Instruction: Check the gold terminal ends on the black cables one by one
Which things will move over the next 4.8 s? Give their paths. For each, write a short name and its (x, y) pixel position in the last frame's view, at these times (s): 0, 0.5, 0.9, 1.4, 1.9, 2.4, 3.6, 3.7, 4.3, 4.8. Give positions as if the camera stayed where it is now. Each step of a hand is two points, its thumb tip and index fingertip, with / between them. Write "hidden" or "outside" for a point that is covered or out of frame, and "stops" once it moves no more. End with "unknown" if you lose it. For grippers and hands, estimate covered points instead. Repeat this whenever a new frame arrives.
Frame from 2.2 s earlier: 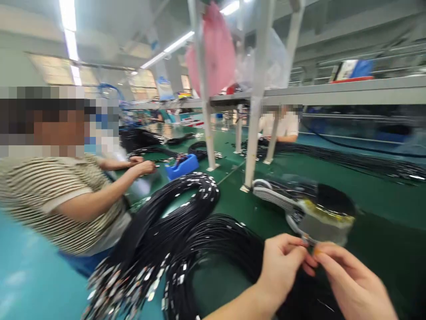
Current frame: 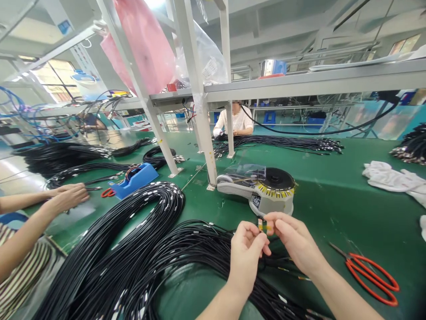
black cable with metal connector: (260, 227) (259, 228) (263, 229) (265, 229) (273, 238) (276, 236) hidden hidden hidden hidden
black cable with metal connector: hidden hidden hidden hidden hidden hidden hidden hidden (290, 257) (270, 239)
piece of yellow tape: hidden hidden hidden hidden hidden hidden (311, 174) (324, 179) (295, 216) (271, 211)
left hand: (267, 233)/(260, 235) (266, 234)/(257, 237) (266, 234)/(262, 240) (266, 234)/(270, 240) (273, 245)/(278, 244) (271, 245)/(279, 252) (309, 310)/(305, 299) outside/(305, 306) (297, 266)/(290, 267) (276, 242)/(270, 245)
right hand: (274, 220)/(266, 218) (271, 223)/(265, 218) (265, 226)/(267, 235) (267, 228)/(271, 240) (273, 226)/(276, 235) (284, 222)/(282, 218) (312, 176)/(314, 181) (325, 180)/(324, 184) (298, 226)/(296, 218) (270, 224)/(271, 211)

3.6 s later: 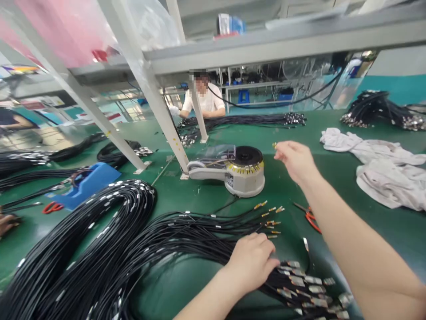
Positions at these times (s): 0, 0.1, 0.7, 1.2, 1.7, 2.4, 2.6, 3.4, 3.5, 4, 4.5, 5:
black cable with metal connector: hidden hidden (258, 225) (238, 214) (233, 208) (233, 206) (233, 208) (234, 210) (234, 208) (222, 203) (227, 206) (229, 205)
piece of yellow tape: (274, 145) (285, 147) (261, 188) (238, 188) (228, 187) (226, 189) (228, 185) (227, 186) (226, 187) (233, 203) (228, 208) (229, 206)
left hand: (276, 262)/(274, 254) (281, 271)/(274, 259) (263, 231)/(258, 234) (244, 215)/(239, 220) (233, 210)/(230, 215) (234, 211)/(231, 217) (234, 211)/(231, 217) (236, 212)/(231, 217) (236, 212)/(231, 217) (227, 206)/(224, 210) (232, 207)/(226, 215) (233, 207)/(228, 216)
right hand: (276, 146)/(277, 152) (285, 149)/(285, 153) (262, 197)/(261, 189) (237, 200)/(238, 188) (232, 206)/(229, 188) (232, 209)/(228, 188) (233, 207)/(228, 187) (233, 208)/(227, 186) (233, 210)/(227, 188) (234, 203)/(235, 205) (230, 206)/(236, 214) (231, 205)/(236, 212)

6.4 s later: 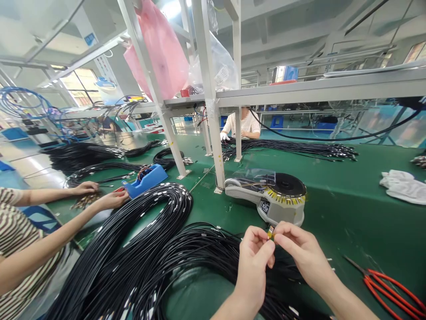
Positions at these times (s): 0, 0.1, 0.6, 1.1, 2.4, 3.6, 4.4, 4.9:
black cable with metal connector: (270, 233) (271, 233) (274, 235) (282, 250) hidden hidden hidden hidden
black cable with metal connector: hidden hidden hidden hidden hidden (299, 260) (285, 261) (285, 247)
piece of yellow tape: hidden hidden hidden hidden (333, 191) (298, 224) (287, 225) (289, 218)
left hand: (273, 239)/(267, 241) (274, 239)/(268, 241) (273, 237)/(273, 245) (284, 247)/(289, 262) (313, 313)/(310, 314) (305, 273)/(301, 268) (283, 260)/(278, 276) (284, 249)/(286, 251)
right hand: (275, 235)/(275, 240) (275, 233)/(276, 240) (275, 234)/(279, 244) (284, 244)/(282, 247) (336, 193)/(333, 199) (301, 243)/(296, 226) (286, 243)/(287, 226) (290, 233)/(289, 221)

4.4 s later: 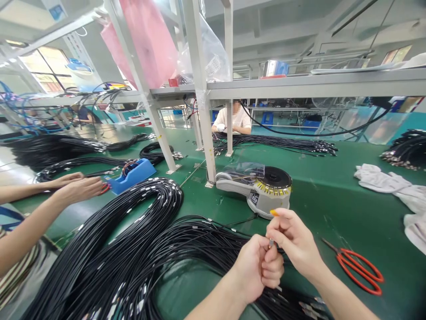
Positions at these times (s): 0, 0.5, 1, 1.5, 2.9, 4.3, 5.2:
black cable with metal connector: (271, 244) (272, 233) (264, 223) (265, 224) (260, 223) (272, 236) hidden
piece of yellow tape: (274, 212) (276, 207) (264, 225) (265, 227) (261, 227) hidden hidden
left hand: (270, 244)/(265, 258) (271, 235)/(272, 237) (266, 229)/(265, 226) (266, 229)/(266, 227) (263, 228)/(258, 230) (272, 246)/(276, 252) (304, 305)/(295, 296)
right hand: (273, 229)/(274, 213) (277, 220)/(276, 209) (267, 225)/(271, 239) (266, 225)/(271, 238) (266, 224)/(264, 228) (279, 216)/(284, 228) (310, 182)/(308, 189)

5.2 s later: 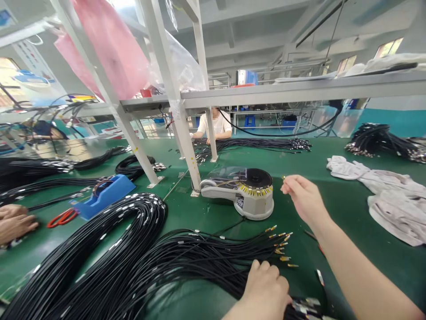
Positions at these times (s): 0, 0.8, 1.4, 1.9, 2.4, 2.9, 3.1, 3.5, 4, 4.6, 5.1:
black cable with metal connector: hidden (263, 240) (253, 234) (250, 230) (250, 232) (250, 233) (251, 233) (251, 233) (250, 232) (251, 233) (246, 235)
piece of yellow tape: (284, 179) (263, 210) (250, 217) (258, 223) (250, 234) (250, 235) (251, 234) (251, 235) (252, 236) (252, 235) (247, 239)
left hand: (292, 301)/(284, 293) (265, 247)/(265, 247) (253, 235)/(253, 247) (251, 233)/(253, 236) (252, 234)/(255, 238) (253, 236)/(257, 239) (253, 237)/(257, 240) (252, 236)/(256, 241) (251, 235)/(255, 239) (253, 236)/(257, 240) (241, 231)/(246, 250)
right hand: (284, 179)/(284, 186) (266, 225)/(265, 211) (255, 234)/(252, 219) (259, 226)/(258, 230) (253, 233)/(260, 247) (253, 232)/(258, 245) (253, 233)/(258, 246) (254, 233)/(260, 247) (254, 235)/(259, 250) (253, 233)/(258, 246) (248, 236)/(250, 248)

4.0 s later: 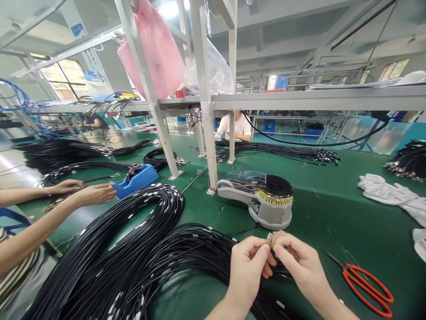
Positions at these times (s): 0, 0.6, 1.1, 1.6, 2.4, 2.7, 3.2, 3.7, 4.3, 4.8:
black cable with metal connector: (270, 240) (271, 241) (264, 243) (266, 235) (270, 238) (265, 236) (269, 238) (266, 238) (276, 249) (274, 245)
piece of yellow tape: (271, 244) (271, 244) (266, 246) (266, 238) (269, 240) (265, 239) (268, 238) (265, 239) (276, 251) (274, 246)
left hand: (271, 244)/(274, 248) (272, 245)/(276, 250) (260, 237)/(263, 257) (271, 243)/(264, 245) (269, 242)/(270, 249) (263, 240)/(266, 249) (268, 243)/(268, 250) (265, 241)/(265, 248) (277, 252)/(278, 268) (278, 254)/(272, 259)
right hand: (275, 244)/(279, 260) (273, 242)/(277, 256) (267, 244)/(268, 256) (277, 237)/(269, 234) (273, 239)/(275, 251) (271, 237)/(274, 249) (272, 237)/(273, 245) (268, 235)/(273, 250) (275, 245)/(273, 244) (279, 236)/(269, 242)

